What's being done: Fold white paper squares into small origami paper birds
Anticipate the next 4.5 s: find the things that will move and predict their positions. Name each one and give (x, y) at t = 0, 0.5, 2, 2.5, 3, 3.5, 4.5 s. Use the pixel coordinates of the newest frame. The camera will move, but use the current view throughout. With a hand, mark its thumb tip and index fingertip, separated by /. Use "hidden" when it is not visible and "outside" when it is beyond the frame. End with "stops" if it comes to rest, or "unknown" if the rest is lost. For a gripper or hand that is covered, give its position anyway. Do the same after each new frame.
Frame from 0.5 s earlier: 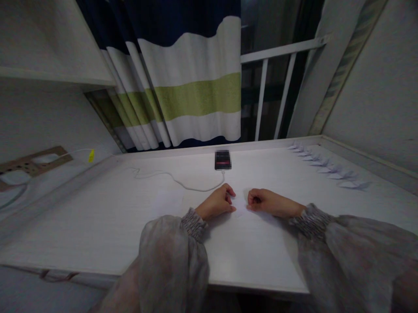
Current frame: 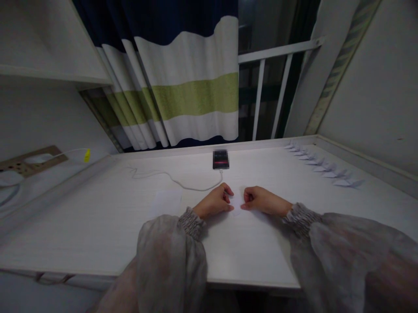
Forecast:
left hand: (232, 210)/(232, 196) (234, 209)/(235, 207) (233, 212)/(238, 205) stops
right hand: (243, 207)/(247, 205) (248, 208)/(243, 208) (245, 216)/(242, 213) (242, 211)/(243, 215) (237, 203)/(240, 208) stops

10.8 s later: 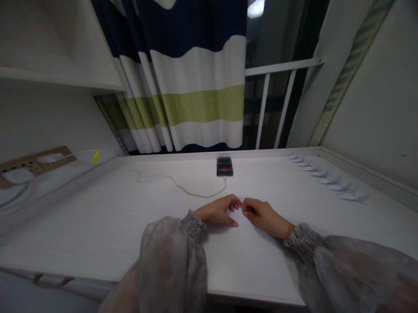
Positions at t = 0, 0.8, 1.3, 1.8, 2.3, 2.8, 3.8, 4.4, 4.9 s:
partly folded white origami paper: (238, 215) (243, 210) (242, 209) (243, 213) (243, 216) (245, 217) (245, 218) (244, 221) (245, 222)
left hand: (237, 230)/(241, 207) (245, 219)/(241, 206) (241, 212)/(239, 208) (239, 212)/(240, 209) (238, 210)/(240, 209) (237, 211)/(241, 211) (237, 218)/(239, 217) (244, 217)/(239, 217) (242, 219)/(236, 217)
right hand: (247, 213)/(245, 215) (248, 214)/(246, 207) (246, 210)/(242, 209) (246, 209)/(244, 212) (244, 208)/(244, 211) (247, 211)/(244, 213) (249, 213)/(246, 218) (247, 217)/(240, 218) (255, 220)/(246, 218)

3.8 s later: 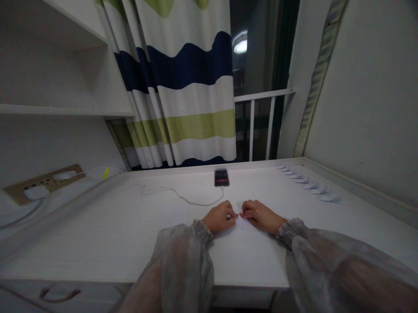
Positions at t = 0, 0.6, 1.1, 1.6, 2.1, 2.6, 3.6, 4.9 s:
partly folded white origami paper: (241, 222) (240, 224) (241, 225) (240, 222) (241, 222) (242, 223) (240, 219) (238, 210)
left hand: (233, 221)/(236, 222) (240, 221)/(236, 221) (238, 222)/(233, 221) (237, 219)/(235, 217) (237, 221)/(233, 219) (237, 221)/(236, 218) (238, 219)/(236, 215) (243, 211)/(236, 203)
right hand: (244, 217)/(242, 222) (242, 220)/(237, 222) (250, 222)/(242, 222) (246, 219)/(238, 217) (250, 220)/(241, 218) (250, 221)/(239, 217) (240, 215)/(238, 218) (240, 209)/(237, 204)

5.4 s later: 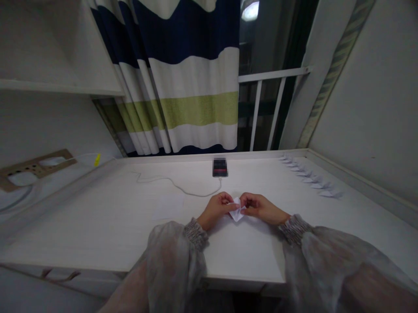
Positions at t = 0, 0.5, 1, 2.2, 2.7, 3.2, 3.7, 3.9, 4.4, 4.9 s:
left hand: (241, 207)/(232, 203) (232, 205)/(237, 200) (235, 207)/(239, 206) (242, 217)/(240, 201) (241, 218)/(238, 198) (244, 222)/(240, 204) (239, 199)/(239, 204) (239, 199)/(239, 203) (238, 200)/(241, 200) (239, 201)/(240, 200)
right hand: (240, 212)/(243, 208) (243, 208)/(240, 209) (240, 214)/(240, 217) (240, 205)/(238, 203) (241, 204)/(239, 204) (241, 203)/(239, 205) (240, 201)/(239, 204) stops

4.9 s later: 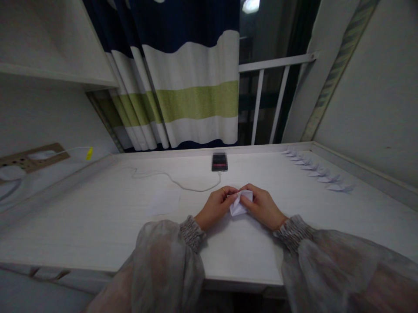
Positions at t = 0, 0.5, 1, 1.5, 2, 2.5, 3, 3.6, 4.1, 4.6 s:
right hand: (240, 196)/(238, 197) (242, 195)/(240, 195) (239, 195)/(239, 196) (240, 194)/(239, 194) (242, 190)/(237, 193) (243, 190)/(237, 193) (248, 186)/(242, 188) (240, 192)/(241, 198) (239, 193)/(238, 196) (240, 193)/(241, 199)

